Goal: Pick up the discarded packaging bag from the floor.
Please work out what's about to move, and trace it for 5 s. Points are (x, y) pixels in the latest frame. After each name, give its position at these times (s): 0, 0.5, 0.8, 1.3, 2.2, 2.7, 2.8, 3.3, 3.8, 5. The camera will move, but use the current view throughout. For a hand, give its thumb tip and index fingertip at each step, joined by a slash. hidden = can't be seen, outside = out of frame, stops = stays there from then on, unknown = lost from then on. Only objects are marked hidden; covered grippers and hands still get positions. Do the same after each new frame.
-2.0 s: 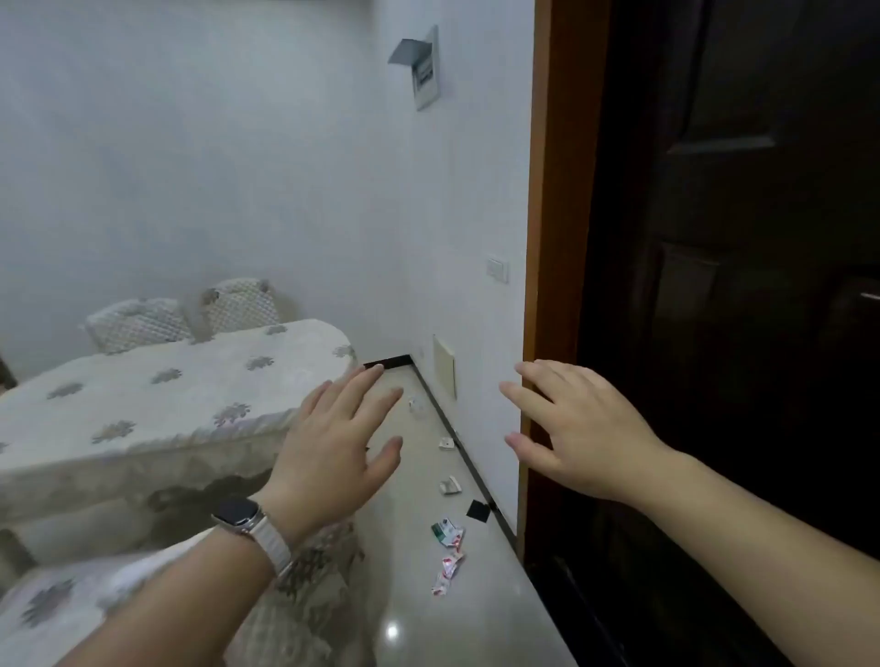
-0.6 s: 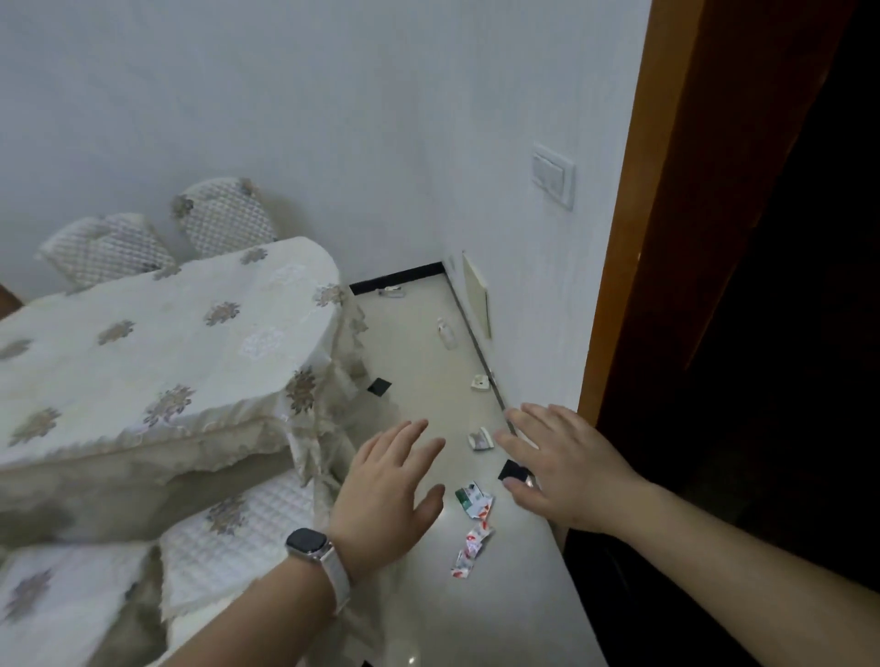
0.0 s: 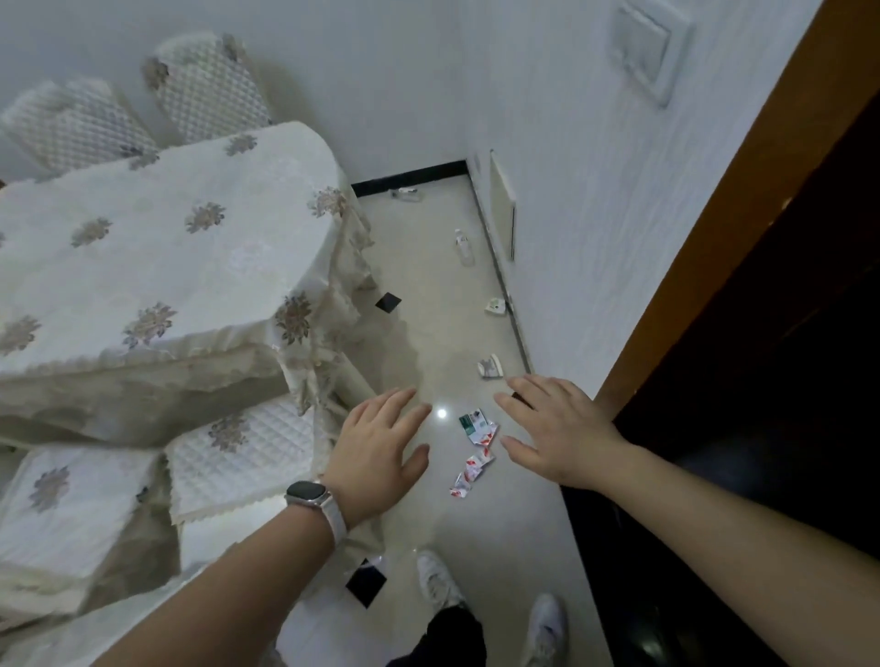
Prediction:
orange and white plastic wrapper: (470, 474) (470, 474) (470, 474) (470, 474) (478, 467) (468, 469) (467, 466) (464, 485) (472, 502) (445, 460)
left hand: (424, 450)/(422, 414) (401, 414)/(399, 396) (421, 419)/(415, 408) (466, 445)/(458, 435) (476, 467)/(465, 466) (461, 468)/(461, 466) (460, 464)/(461, 462) (461, 482)/(459, 482) (465, 495)/(460, 494) (445, 465)/(444, 463)
right hand: (509, 441)/(509, 407) (461, 402)/(463, 377) (467, 404)/(471, 391) (489, 435)/(484, 418) (488, 442)/(473, 426) (481, 435)/(482, 432) (481, 432)/(483, 431) (471, 434)/(474, 434) (471, 454)/(468, 443) (470, 431)/(471, 430)

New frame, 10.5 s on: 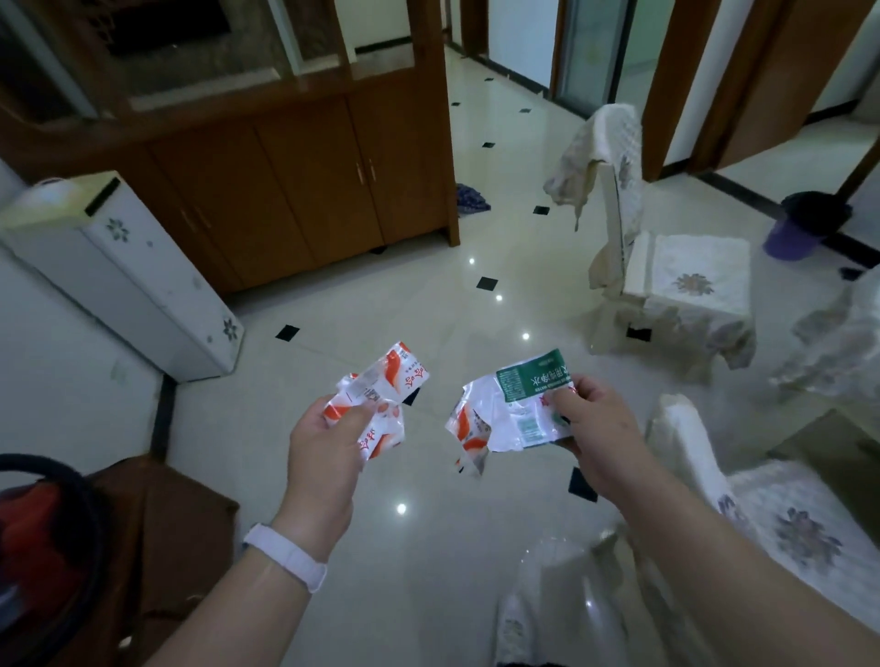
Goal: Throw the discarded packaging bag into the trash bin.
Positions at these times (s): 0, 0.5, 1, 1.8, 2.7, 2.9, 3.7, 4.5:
orange and white plastic wrapper: (378, 395) (396, 260) (390, 179) (485, 109) (514, 60) (522, 57) (608, 32) (699, 14)
green and white plastic wrapper: (514, 406) (498, 292) (461, 216) (543, 138) (548, 82) (557, 82) (635, 52) (721, 26)
left hand: (378, 404)/(379, 388) (394, 270)/(396, 260) (388, 188)/(390, 182) (483, 114)/(485, 109) (512, 63)/(514, 61) (520, 61)/(521, 57) (605, 36)/(607, 33) (696, 12)/(701, 12)
right hand: (543, 397)/(536, 394) (515, 277)/(510, 275) (468, 200)/(468, 204) (553, 126)/(553, 129) (553, 65)/(555, 79) (563, 70)/(563, 77) (644, 41)/(644, 45) (726, 25)/(727, 21)

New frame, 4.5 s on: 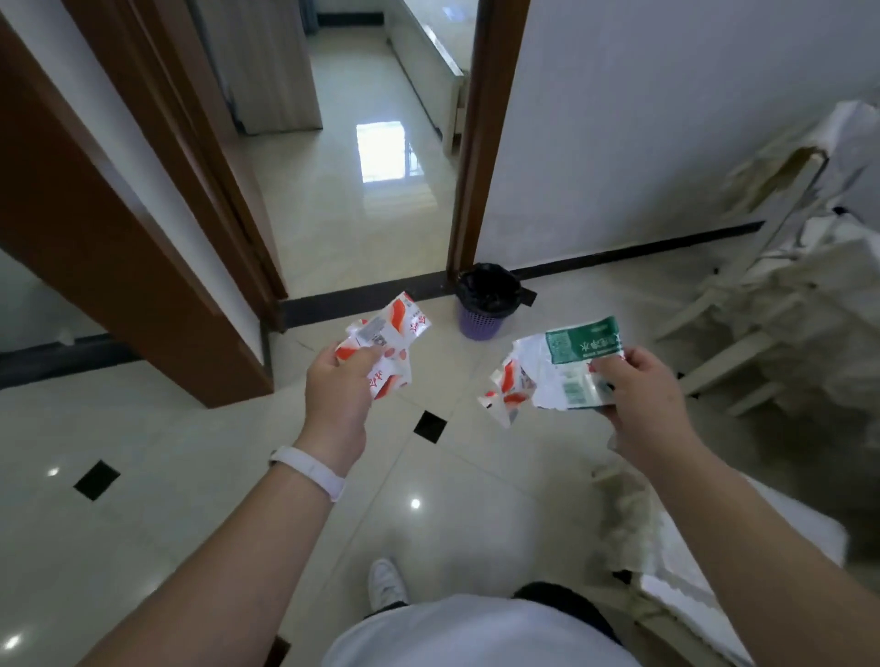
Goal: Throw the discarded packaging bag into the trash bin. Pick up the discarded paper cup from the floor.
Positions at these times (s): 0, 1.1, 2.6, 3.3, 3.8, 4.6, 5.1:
orange and white plastic wrapper: (385, 341) (487, 166) (488, 274) (489, 284) (500, 255) hidden hidden
green and white plastic wrapper: (564, 367) (562, 198) (502, 283) (497, 289) (499, 264) hidden hidden
left hand: (384, 348)/(376, 332) (487, 167)/(487, 162) (489, 274)/(488, 273) (490, 289)/(489, 283) (492, 261)/(497, 254) (542, 197)/(553, 201) (587, 296)/(611, 304)
right hand: (593, 366)/(588, 358) (582, 198)/(581, 190) (509, 286)/(511, 286) (493, 288)/(500, 290) (505, 269)/(514, 270) (554, 208)/(569, 225) (575, 323)/(600, 353)

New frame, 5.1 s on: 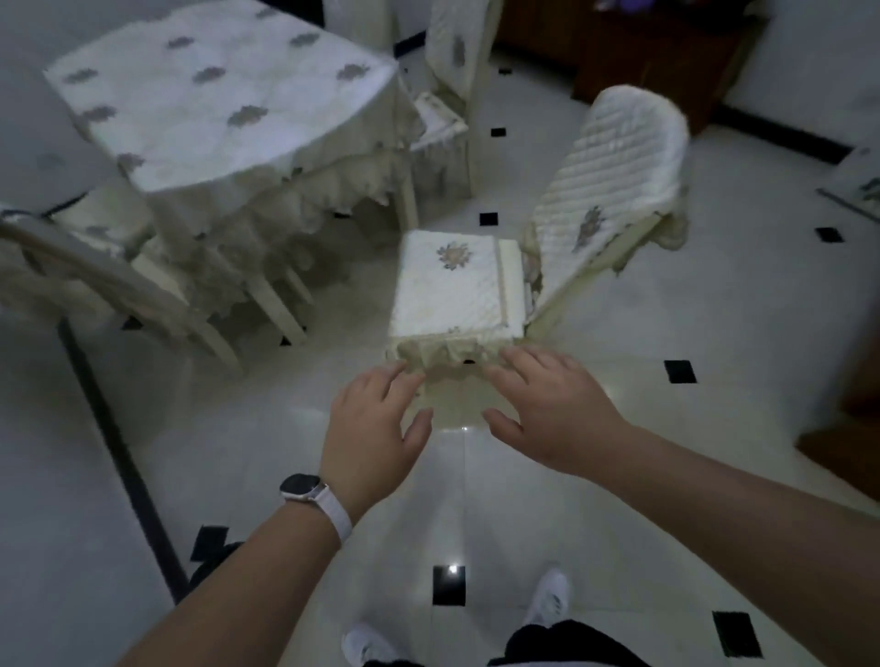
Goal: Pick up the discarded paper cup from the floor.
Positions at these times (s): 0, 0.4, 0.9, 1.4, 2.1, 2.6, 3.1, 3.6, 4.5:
left hand: (424, 412)/(415, 383) (714, 325)/(699, 297) (865, 211)/(856, 194) outside/(879, 85) outside outside outside outside outside
right hand: (491, 411)/(500, 377) (799, 342)/(800, 315) outside outside outside outside outside outside outside

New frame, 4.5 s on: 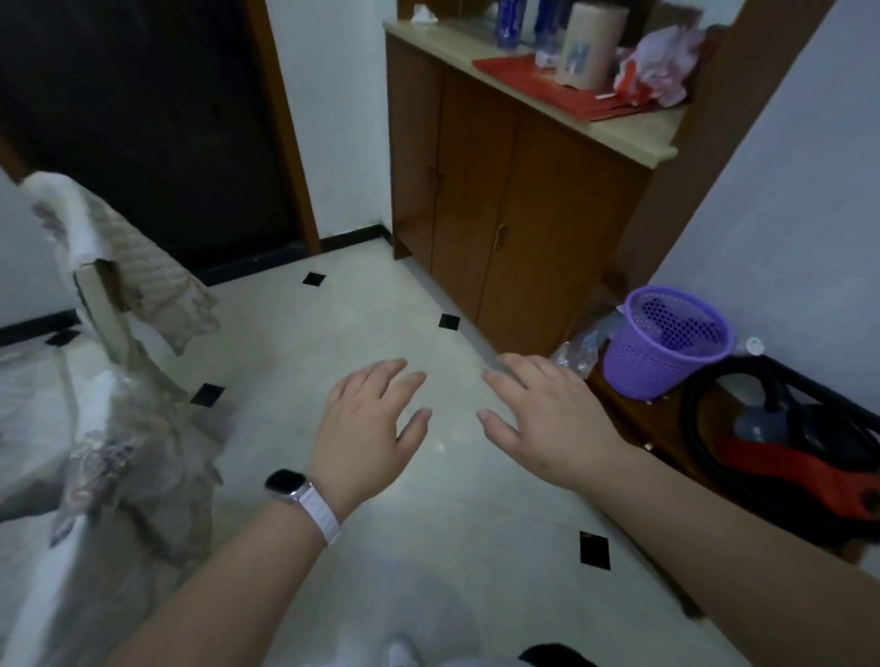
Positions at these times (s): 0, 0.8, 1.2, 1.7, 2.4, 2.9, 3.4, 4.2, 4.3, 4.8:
left hand: (420, 411)/(413, 383) (333, 202)/(320, 195) (284, 177)/(272, 170) (223, 109)/(218, 105) (160, 78)/(151, 77) (60, 85)/(44, 85) outside outside outside outside
right hand: (488, 414)/(496, 385) (373, 185)/(371, 181) (320, 157)/(318, 154) (246, 96)/(246, 97) (178, 72)/(174, 76) (91, 78)/(81, 80) outside outside outside outside

